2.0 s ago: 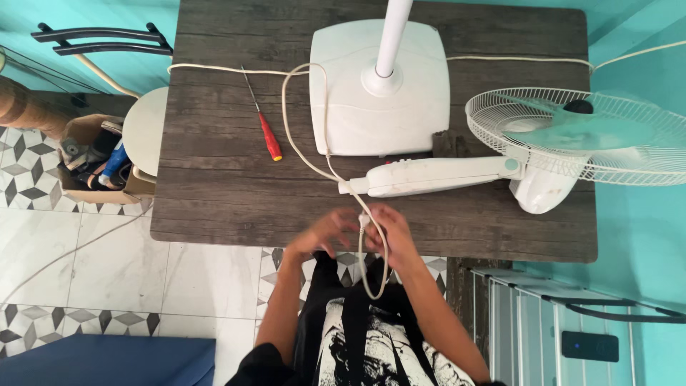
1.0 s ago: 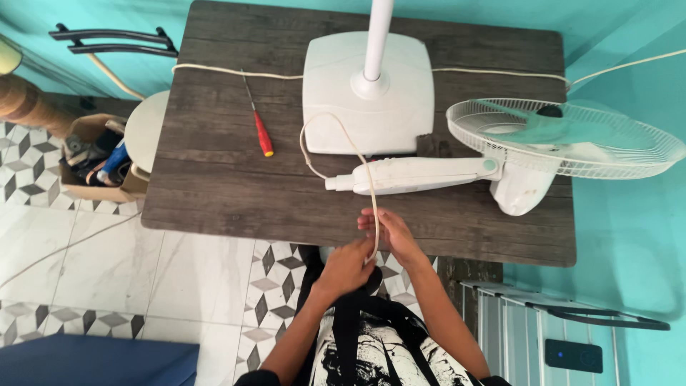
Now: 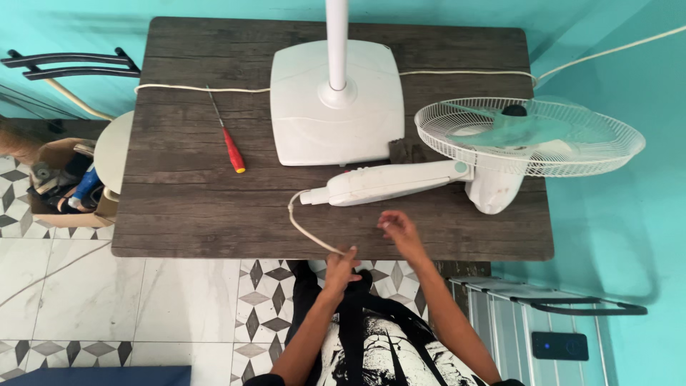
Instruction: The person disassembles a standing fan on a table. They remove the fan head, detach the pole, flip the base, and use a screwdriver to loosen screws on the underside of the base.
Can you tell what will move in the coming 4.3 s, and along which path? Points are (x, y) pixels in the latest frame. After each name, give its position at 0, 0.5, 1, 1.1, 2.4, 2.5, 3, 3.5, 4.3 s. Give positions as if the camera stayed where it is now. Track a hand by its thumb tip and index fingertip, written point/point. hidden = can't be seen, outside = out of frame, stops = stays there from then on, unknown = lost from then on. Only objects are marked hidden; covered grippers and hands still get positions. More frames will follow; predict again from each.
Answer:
white fan head with grille and control neck: (490, 158) (490, 158) (481, 153) (477, 154) (478, 142) (478, 145) (476, 142) (466, 126) (473, 132)
white power cord with plug: (309, 235) (287, 230) stops
left hand: (354, 247)/(344, 244) (339, 239)/(330, 231) (359, 199)/(352, 161) (359, 200)/(357, 159) (367, 194)/(359, 166) (372, 193)/(359, 168) (368, 198)/(360, 176) (365, 196)/(362, 178) (372, 196)/(368, 175)
right hand: (385, 224)/(383, 214) (444, 204)/(448, 199) (558, 184)/(555, 182) (577, 174)/(570, 179) (545, 199)/(558, 177) (543, 206)/(556, 185) (602, 198)/(638, 203) (542, 124)/(550, 126) (547, 124)/(555, 124)

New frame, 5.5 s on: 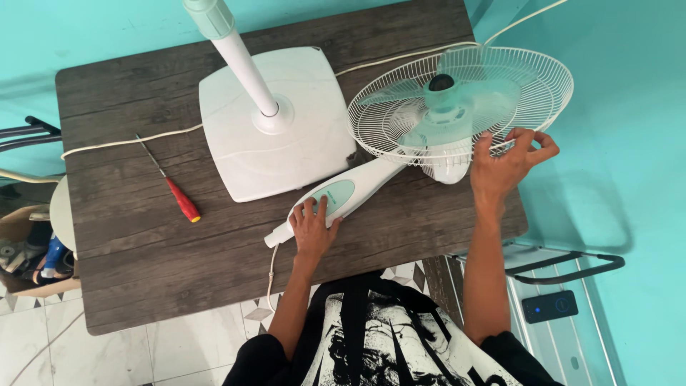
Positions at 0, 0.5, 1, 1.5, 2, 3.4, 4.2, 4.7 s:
white fan head with grille and control neck: (434, 137) (432, 139) (429, 146) (414, 150) (414, 144) (428, 150) stops
white square fan base: (275, 123) (275, 123) (275, 123) (275, 123) (275, 123) (273, 139) (263, 139) (239, 141)
white fan pole with mint collar: (234, 51) (234, 51) (234, 51) (234, 51) (234, 51) (234, 51) (238, 48) (187, 44)
left hand: (340, 220)/(325, 197) (339, 221)/(322, 198) (314, 233)/(295, 215) (255, 241)/(238, 220) (246, 238)/(232, 220) (231, 178)/(218, 181) (210, 161)/(209, 175) (183, 163)/(183, 179)
right hand: (488, 137)/(508, 138) (483, 130)/(516, 119) (448, 165)/(501, 164) (354, 192)/(393, 182) (329, 200)/(354, 183) (324, 152)/(348, 134) (321, 135)/(337, 146) (306, 136)/(321, 142)

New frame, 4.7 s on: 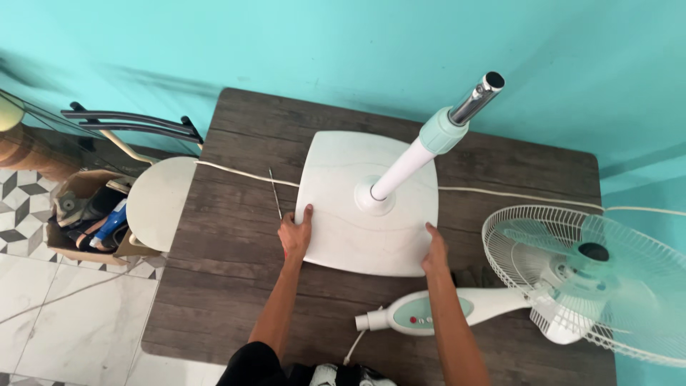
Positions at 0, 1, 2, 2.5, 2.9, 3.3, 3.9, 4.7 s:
white square fan base: (368, 205) (352, 211) (349, 207) (349, 207) (349, 207) (349, 207) (349, 207) (339, 212)
white fan pole with mint collar: (430, 143) (379, 143) (350, 178) (350, 178) (350, 178) (350, 178) (350, 178) (354, 155)
red-handled screwdriver: (275, 195) (275, 195) (253, 251) (253, 257) (255, 257) (251, 271) (224, 292) (224, 292)
left hand: (312, 207)/(297, 216) (296, 222)/(283, 220) (283, 256)/(271, 244) (281, 250)/(267, 245) (283, 252)/(270, 247) (278, 281)/(270, 259) (290, 240)/(276, 228) (272, 210)/(273, 222)
right hand: (428, 223)/(430, 229) (401, 232)/(416, 232) (387, 338)/(425, 319) (375, 321)/(415, 304) (373, 318)/(412, 302) (375, 313)/(413, 299) (387, 268)/(414, 255) (371, 254)/(411, 239)

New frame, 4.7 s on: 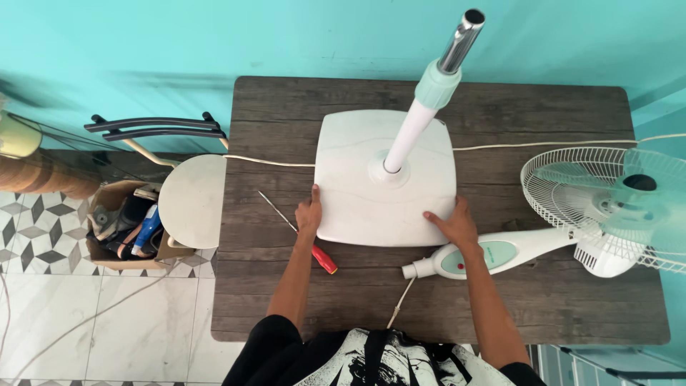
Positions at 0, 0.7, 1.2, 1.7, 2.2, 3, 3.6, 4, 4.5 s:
white square fan base: (386, 179) (372, 187) stops
white fan pole with mint collar: (427, 103) (400, 124) (401, 138) (400, 135) (399, 130) (396, 134) stops
left hand: (318, 187)/(316, 201) (306, 204)/(303, 213) (309, 212)/(302, 216) (310, 216)/(304, 223) (311, 213)/(306, 223) (310, 217)/(305, 227) stops
right hand: (424, 215)/(460, 196) (414, 224)/(446, 203) (412, 226)/(445, 207) (410, 228)/(446, 210) (412, 226)/(445, 207) (412, 224)/(447, 204) (401, 213)/(422, 187) (390, 208)/(406, 179) (377, 202)/(395, 180)

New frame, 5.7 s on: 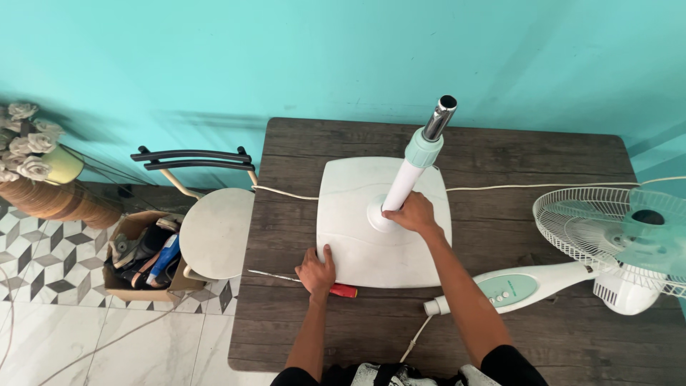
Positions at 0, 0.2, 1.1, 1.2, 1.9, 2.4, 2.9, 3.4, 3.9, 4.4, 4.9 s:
white fan pole with mint collar: (415, 163) (410, 163) (414, 172) (415, 171) (409, 173) (424, 142) (396, 164) (401, 138) (387, 131) (386, 117) (381, 118)
left hand: (326, 246)/(317, 253) (326, 246)/(317, 254) (396, 227)/(382, 204) (396, 228)/(381, 206) (393, 231)/(381, 206) (394, 226)/(380, 203) (397, 226)/(384, 204) stops
right hand: (385, 216)/(396, 205) (384, 217)/(391, 201) (381, 208)/(385, 201) (381, 209)/(385, 203) (379, 208)/(382, 204) (401, 194)/(409, 191) (434, 187)/(444, 172) (432, 165)/(439, 150) (417, 159)/(420, 143) (419, 149)/(429, 134) (426, 171)/(436, 166)

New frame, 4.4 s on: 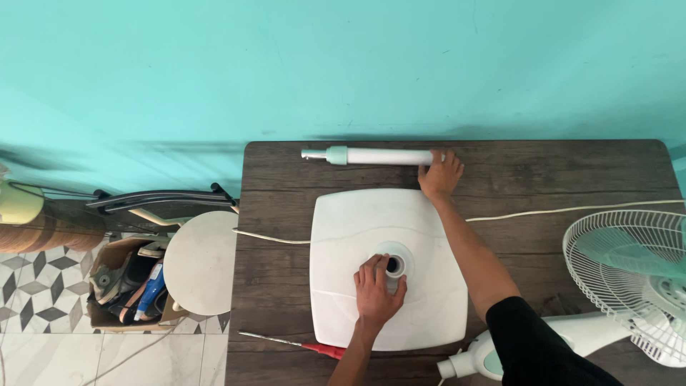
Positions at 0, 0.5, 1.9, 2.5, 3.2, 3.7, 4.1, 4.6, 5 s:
white square fan base: (388, 269) (386, 273) (386, 273) (383, 274) (421, 296) (462, 322) (413, 285) (383, 274) (369, 260)
left hand: (402, 278)/(387, 255) (402, 278)/(386, 254) (376, 303)/(355, 277) (372, 304)/(335, 281) (391, 330)/(360, 285) outside/(423, 296) (375, 336)/(382, 274) (340, 297)/(339, 268) (314, 289)/(321, 274)
right hand: (422, 167)/(433, 151) (431, 195)/(443, 188) (444, 271)/(454, 272) (448, 280)/(447, 275) (464, 285)/(477, 283) (462, 314)/(483, 301) (376, 308)/(399, 294) (341, 297)/(363, 294) (387, 290)/(401, 285)

